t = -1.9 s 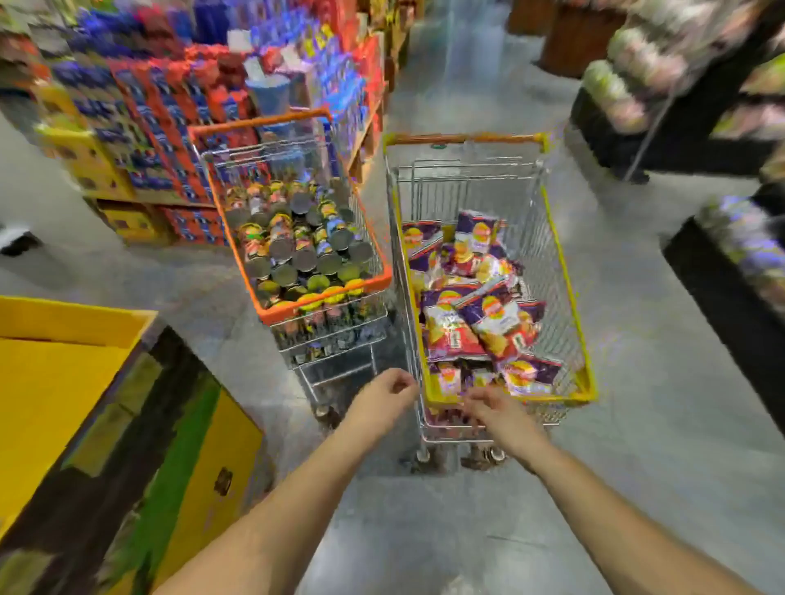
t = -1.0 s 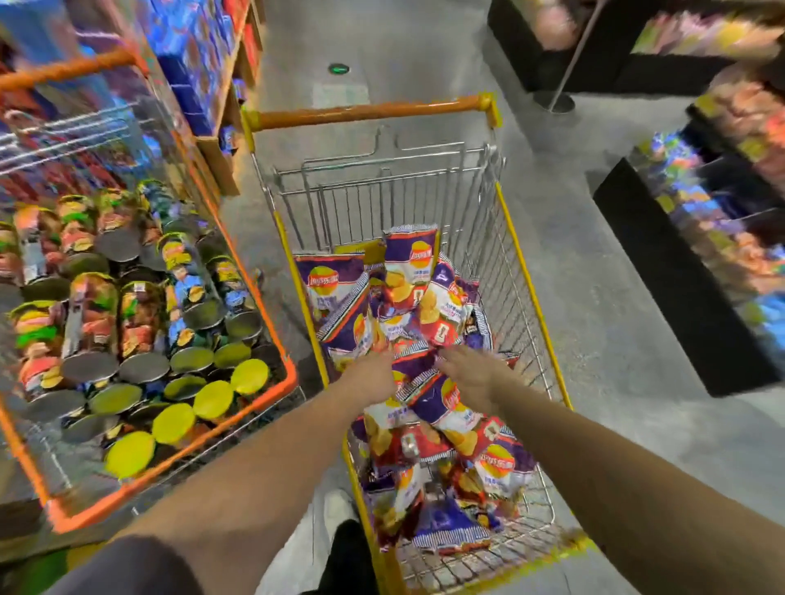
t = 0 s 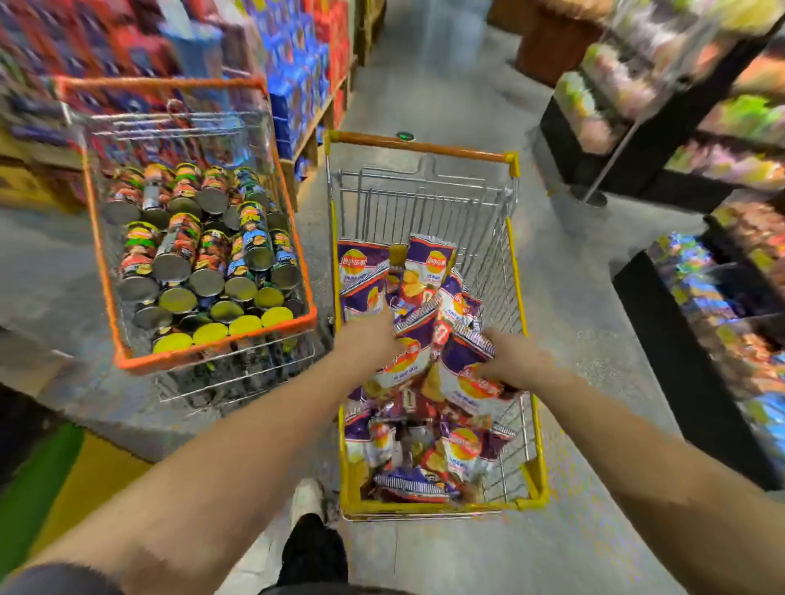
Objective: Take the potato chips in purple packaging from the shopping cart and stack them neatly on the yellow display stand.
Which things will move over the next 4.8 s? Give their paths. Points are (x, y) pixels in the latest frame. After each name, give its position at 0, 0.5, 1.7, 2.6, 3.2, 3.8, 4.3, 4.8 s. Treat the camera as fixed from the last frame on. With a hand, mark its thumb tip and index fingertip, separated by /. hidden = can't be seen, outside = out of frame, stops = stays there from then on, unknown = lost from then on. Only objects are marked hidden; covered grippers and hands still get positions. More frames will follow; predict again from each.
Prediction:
purple Lay's chip bag: (402, 353) (136, 488) hidden hidden hidden hidden hidden hidden
purple Lay's chip bag: (469, 374) (295, 436) hidden hidden hidden hidden hidden hidden
left hand: (408, 343)/(390, 315) (126, 474)/(80, 462) unknown
right hand: (470, 373)/(482, 334) (287, 438)/(308, 358) unknown

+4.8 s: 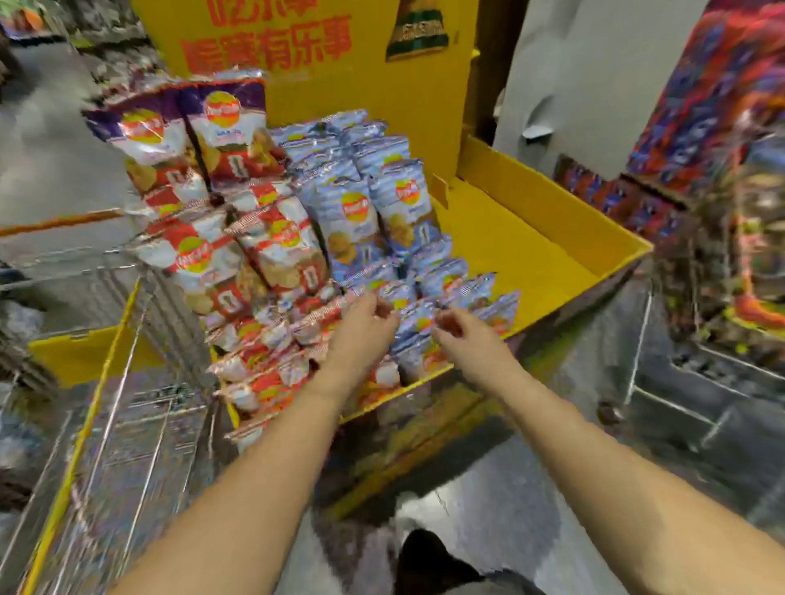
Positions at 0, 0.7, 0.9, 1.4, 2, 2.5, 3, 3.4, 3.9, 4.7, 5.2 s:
purple Lay's chip bag: hidden outside outside outside outside outside outside outside (593, 368) (193, 267) (120, 131)
purple Lay's chip bag: hidden outside outside outside outside outside outside outside (720, 403) (332, 270) (250, 113)
left hand: (397, 316)/(389, 316) outside outside outside outside outside outside outside (621, 360)/(591, 334) (149, 246)/(137, 214) (62, 77)/(68, 62)
right hand: (432, 334)/(432, 325) outside outside outside outside outside outside outside (749, 397)/(744, 384) (339, 255)/(350, 244) (251, 87)/(250, 72)

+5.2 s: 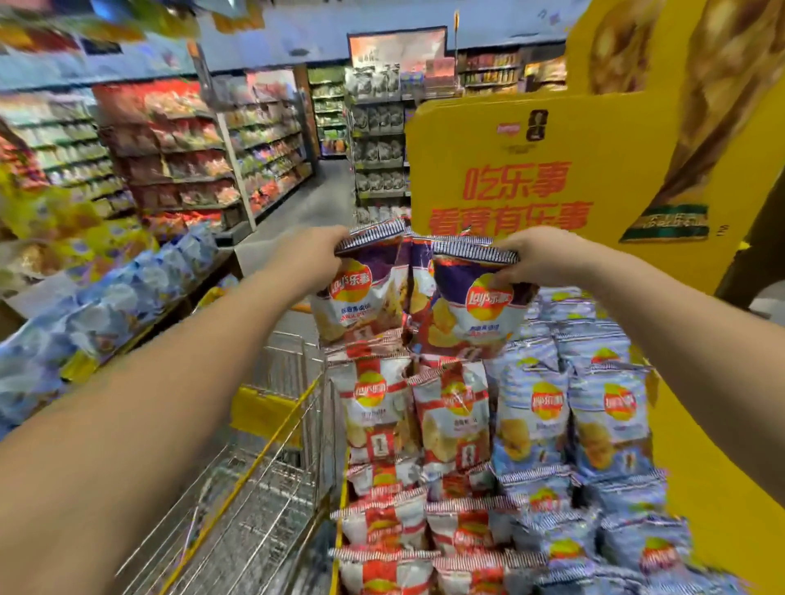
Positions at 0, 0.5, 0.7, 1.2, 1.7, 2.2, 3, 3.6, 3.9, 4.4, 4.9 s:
purple Lay's chip bag: (362, 288) (373, 293) (378, 306) (378, 305) (377, 299) stops
purple Lay's chip bag: (473, 301) (441, 299) (442, 317) (441, 314) (443, 308) stops
left hand: (344, 255)/(353, 242) (373, 263)/(373, 238) (379, 272)/(380, 249) (381, 266)/(373, 243) (404, 349)/(400, 351) outside unknown
right hand: (485, 284)/(488, 265) (443, 273)/(454, 256) (436, 291)/(445, 274) (437, 282)/(441, 249) (456, 344)/(460, 347) outside unknown

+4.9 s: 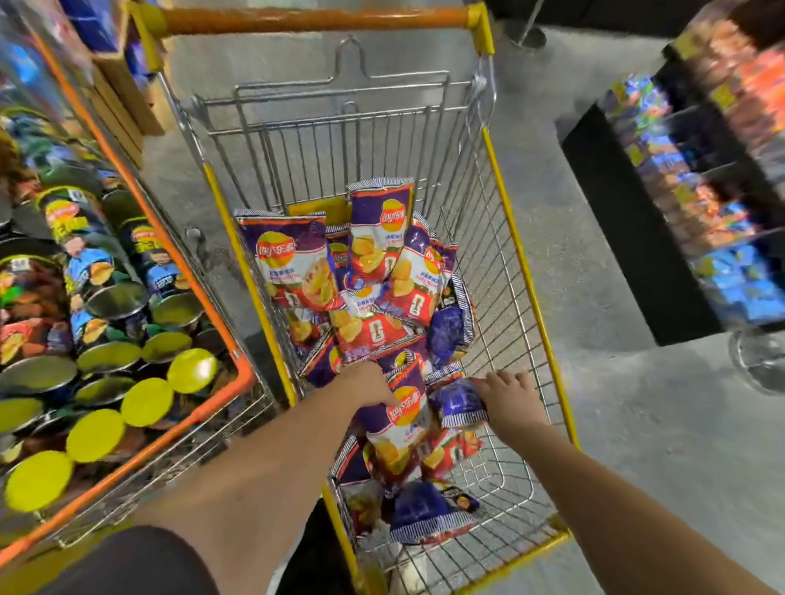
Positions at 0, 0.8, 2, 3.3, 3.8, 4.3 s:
purple Lay's chip bag: (396, 417) outside hidden hidden hidden hidden
left hand: (400, 403)/(371, 396) outside unknown
right hand: (493, 399)/(476, 382) (537, 502)/(546, 438) unknown

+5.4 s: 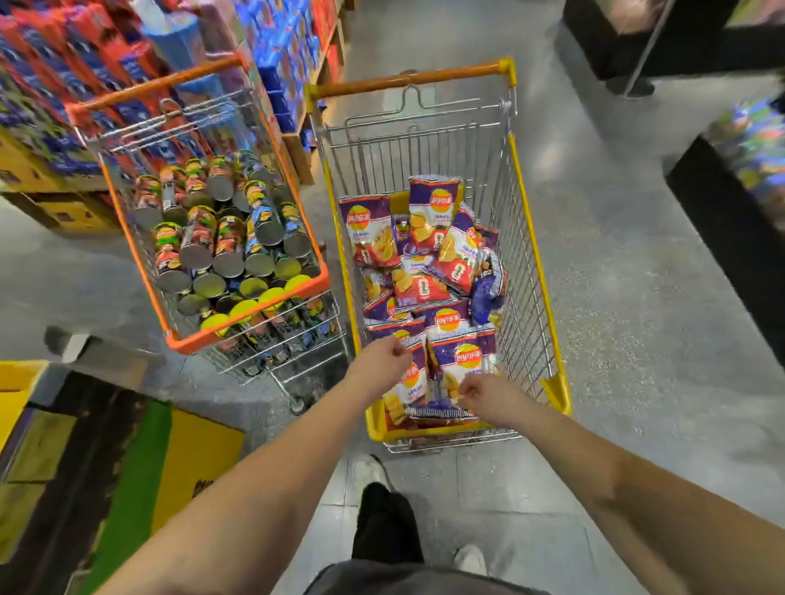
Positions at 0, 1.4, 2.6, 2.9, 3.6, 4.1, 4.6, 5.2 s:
purple Lay's chip bag: hidden (439, 345) outside hidden hidden hidden hidden hidden
purple Lay's chip bag: (438, 412) (462, 387) outside outside hidden outside hidden hidden
left hand: (410, 352)/(405, 357) (411, 347)/(413, 348) outside unknown
right hand: (458, 400)/(456, 397) (480, 391)/(477, 373) outside outside unknown

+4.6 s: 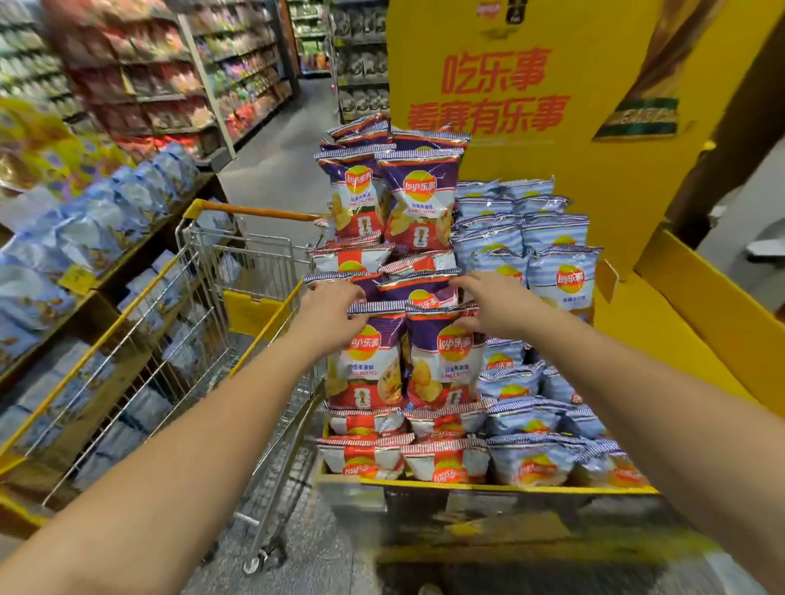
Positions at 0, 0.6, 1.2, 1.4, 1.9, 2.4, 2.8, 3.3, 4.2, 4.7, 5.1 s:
purple Lay's chip bag: outside outside outside outside outside outside outside outside hidden outside (601, 467)
left hand: (368, 314)/(364, 293) outside unknown
right hand: (451, 323)/(450, 279) outside unknown

